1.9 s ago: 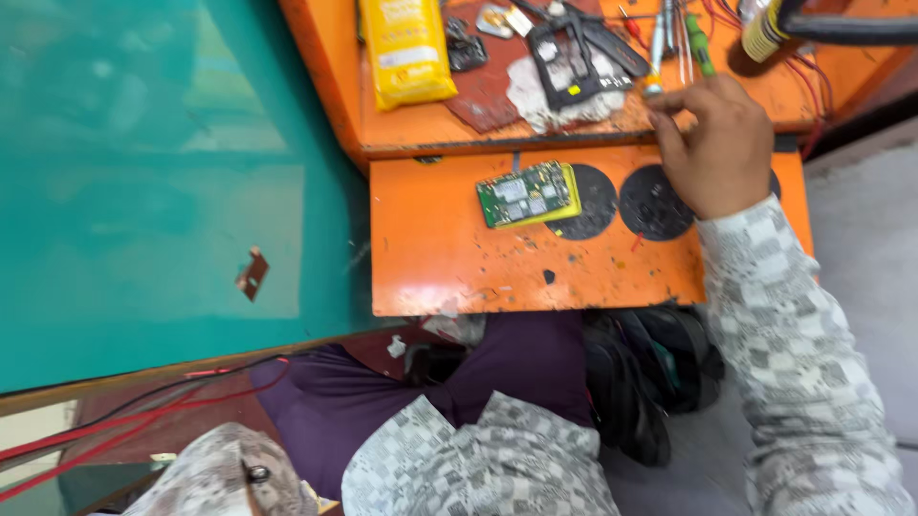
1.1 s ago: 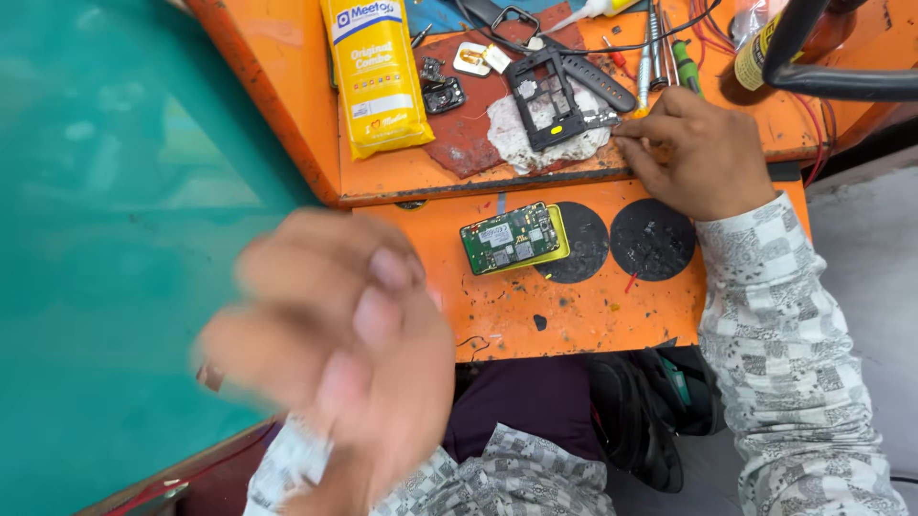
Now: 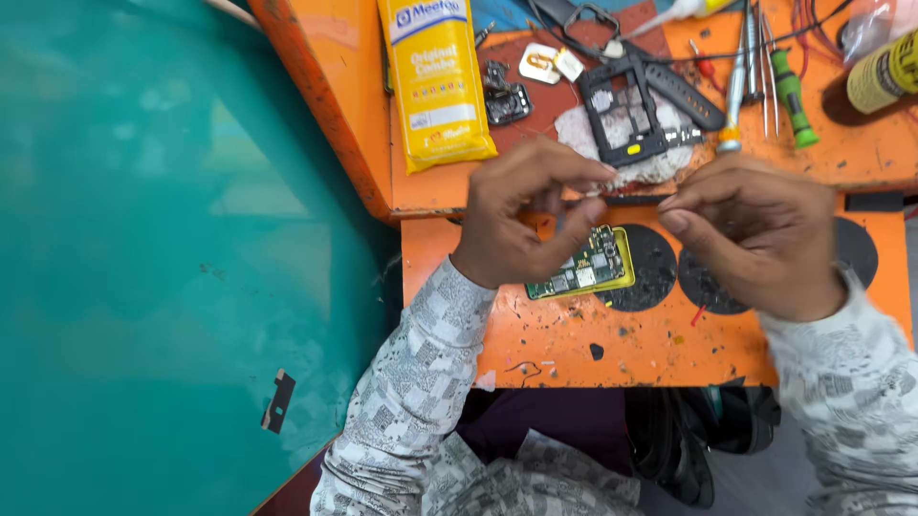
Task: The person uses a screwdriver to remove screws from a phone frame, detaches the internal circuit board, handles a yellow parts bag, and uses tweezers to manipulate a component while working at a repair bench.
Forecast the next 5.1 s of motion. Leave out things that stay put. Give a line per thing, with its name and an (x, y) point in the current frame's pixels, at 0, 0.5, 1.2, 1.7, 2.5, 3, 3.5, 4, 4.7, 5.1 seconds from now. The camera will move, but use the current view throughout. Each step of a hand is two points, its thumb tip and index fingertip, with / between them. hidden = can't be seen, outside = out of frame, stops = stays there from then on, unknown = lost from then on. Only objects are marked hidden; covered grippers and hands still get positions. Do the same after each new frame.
tiny metal phone component: hidden hidden (643, 229) (651, 245) (650, 244) (653, 250) (654, 249) hidden hidden hidden
left hand: (598, 204)/(600, 179) (630, 218)/(639, 192) (631, 232)/(629, 210) (635, 245)/(633, 234) (633, 245)/(633, 232) (636, 246)/(634, 233) (637, 249)/(635, 235) (638, 239)/(632, 221) (645, 247)/(640, 221) (636, 258)/(647, 229)
right hand: (666, 213)/(669, 205) (660, 222)/(650, 217) (657, 252)/(664, 220) (645, 273)/(661, 230) (643, 280)/(665, 236) (651, 287)/(667, 243) (653, 281)/(669, 237) (648, 273)/(671, 233) (643, 274)/(666, 242) (645, 281)/(665, 248)

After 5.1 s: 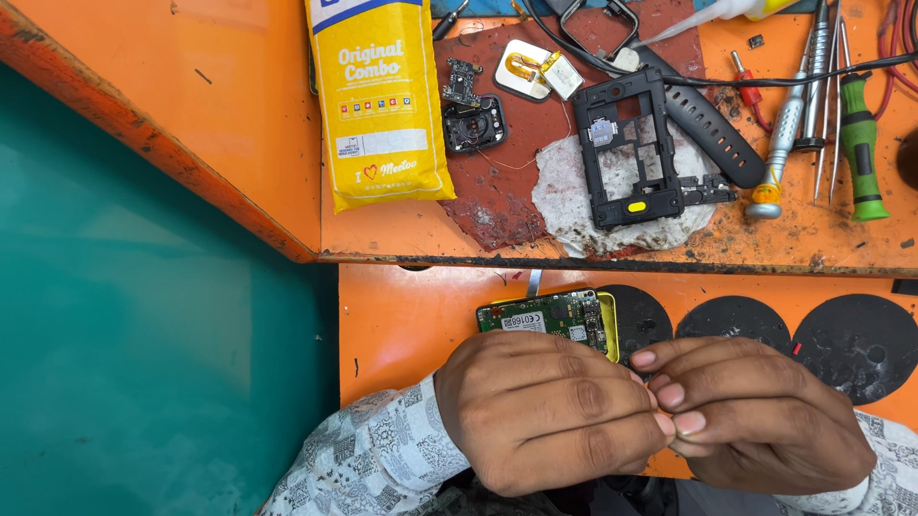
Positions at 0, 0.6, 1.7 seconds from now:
left hand: (643, 440)/(668, 420) (654, 459)/(666, 436) (633, 450)/(670, 425)
right hand: (649, 426)/(685, 407) (666, 461)/(689, 435) (646, 433)/(685, 415)

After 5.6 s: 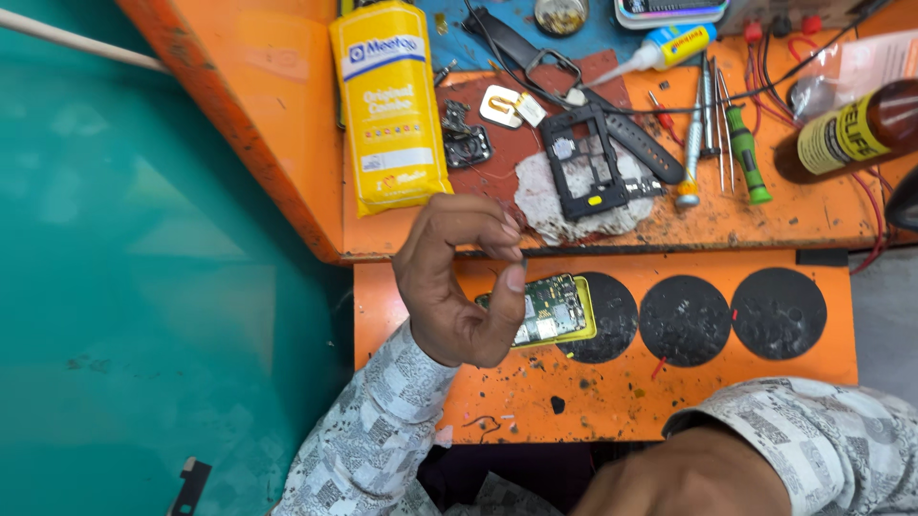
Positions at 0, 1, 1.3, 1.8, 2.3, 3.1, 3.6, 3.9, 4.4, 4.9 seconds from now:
tiny metal phone component: hidden (609, 308) (608, 315) (600, 305) (598, 299) stops
left hand: (511, 260)/(502, 234) (588, 320)/(588, 306) (593, 324)/(593, 312) (580, 314)/(584, 300) (579, 307)/(584, 294) stops

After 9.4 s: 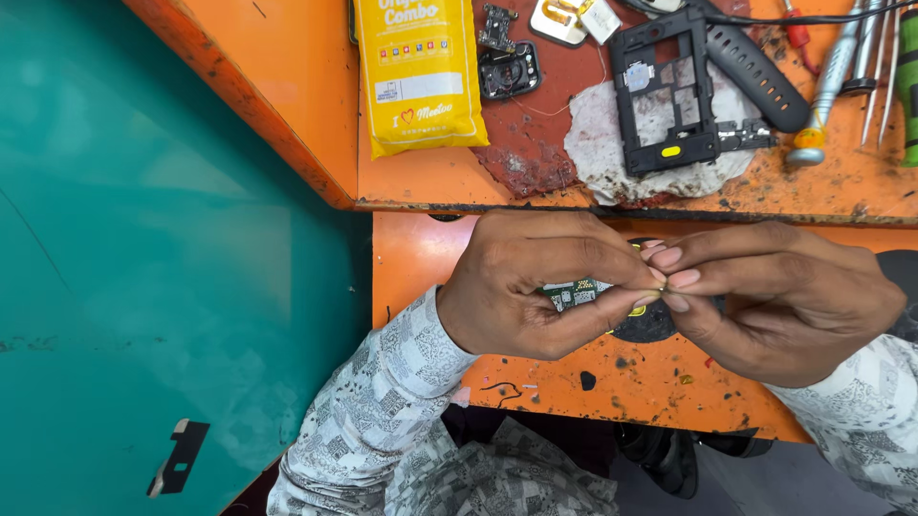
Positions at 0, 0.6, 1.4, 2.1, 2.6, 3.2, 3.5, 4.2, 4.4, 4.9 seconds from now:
green phone circuit board: (575, 294) (575, 294) (593, 308) (599, 307) (625, 311) (650, 245) (666, 244) (685, 250) (667, 248) (662, 242)
left hand: (638, 299)/(650, 278) (634, 289)/(637, 278) (586, 166)/(576, 159) (562, 163)/(560, 149) (603, 258)/(637, 254) (613, 228)/(683, 185) (628, 239)/(691, 180) (641, 244)/(703, 189) (625, 226)/(693, 192) (596, 197)/(677, 194)
right hand: (673, 297)/(686, 278) (669, 293)/(682, 269) (599, 340)/(590, 273) (597, 339)/(600, 262) (625, 322)/(707, 292) (694, 229)/(747, 191) (704, 221)/(750, 194) (702, 230)/(764, 214) (707, 231)/(757, 214) (756, 239)/(780, 218)

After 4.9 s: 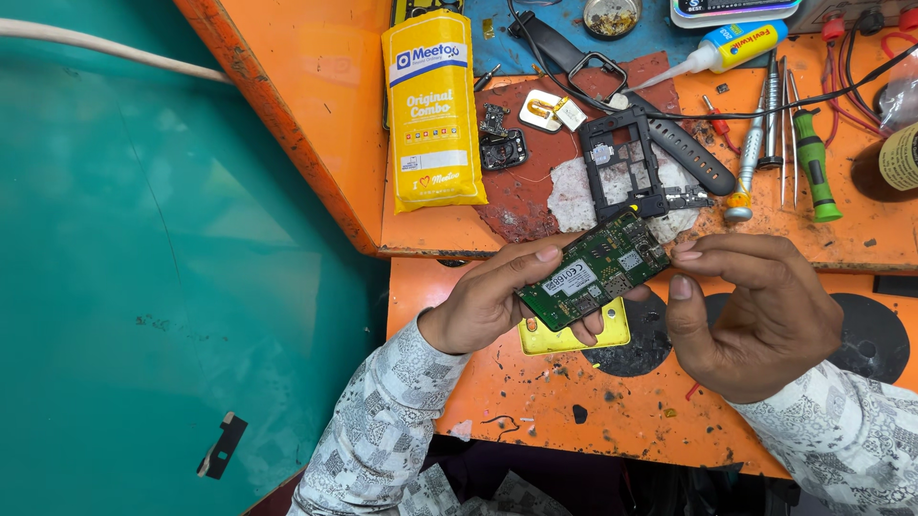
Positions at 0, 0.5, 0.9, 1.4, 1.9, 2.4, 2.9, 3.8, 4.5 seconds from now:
green phone circuit board: (594, 269) (587, 267) (586, 266) (586, 266) (608, 293) (620, 318) (614, 340) (626, 328) (573, 232)
left hand: (552, 242)/(620, 243) (540, 234)/(611, 242) (536, 233)/(610, 241) (535, 237)/(611, 238) (573, 268)/(631, 260) (591, 268)/(657, 302) (597, 280)/(654, 328) (594, 344)/(657, 296) (526, 230)/(589, 197)
right hand: (679, 274)/(692, 256) (677, 268)/(688, 255) (668, 264)/(681, 252) (662, 265)/(679, 249) (622, 338)/(623, 317) (623, 355)/(606, 322) (629, 351)/(622, 321) (790, 304)/(841, 274) (700, 270)/(708, 259)

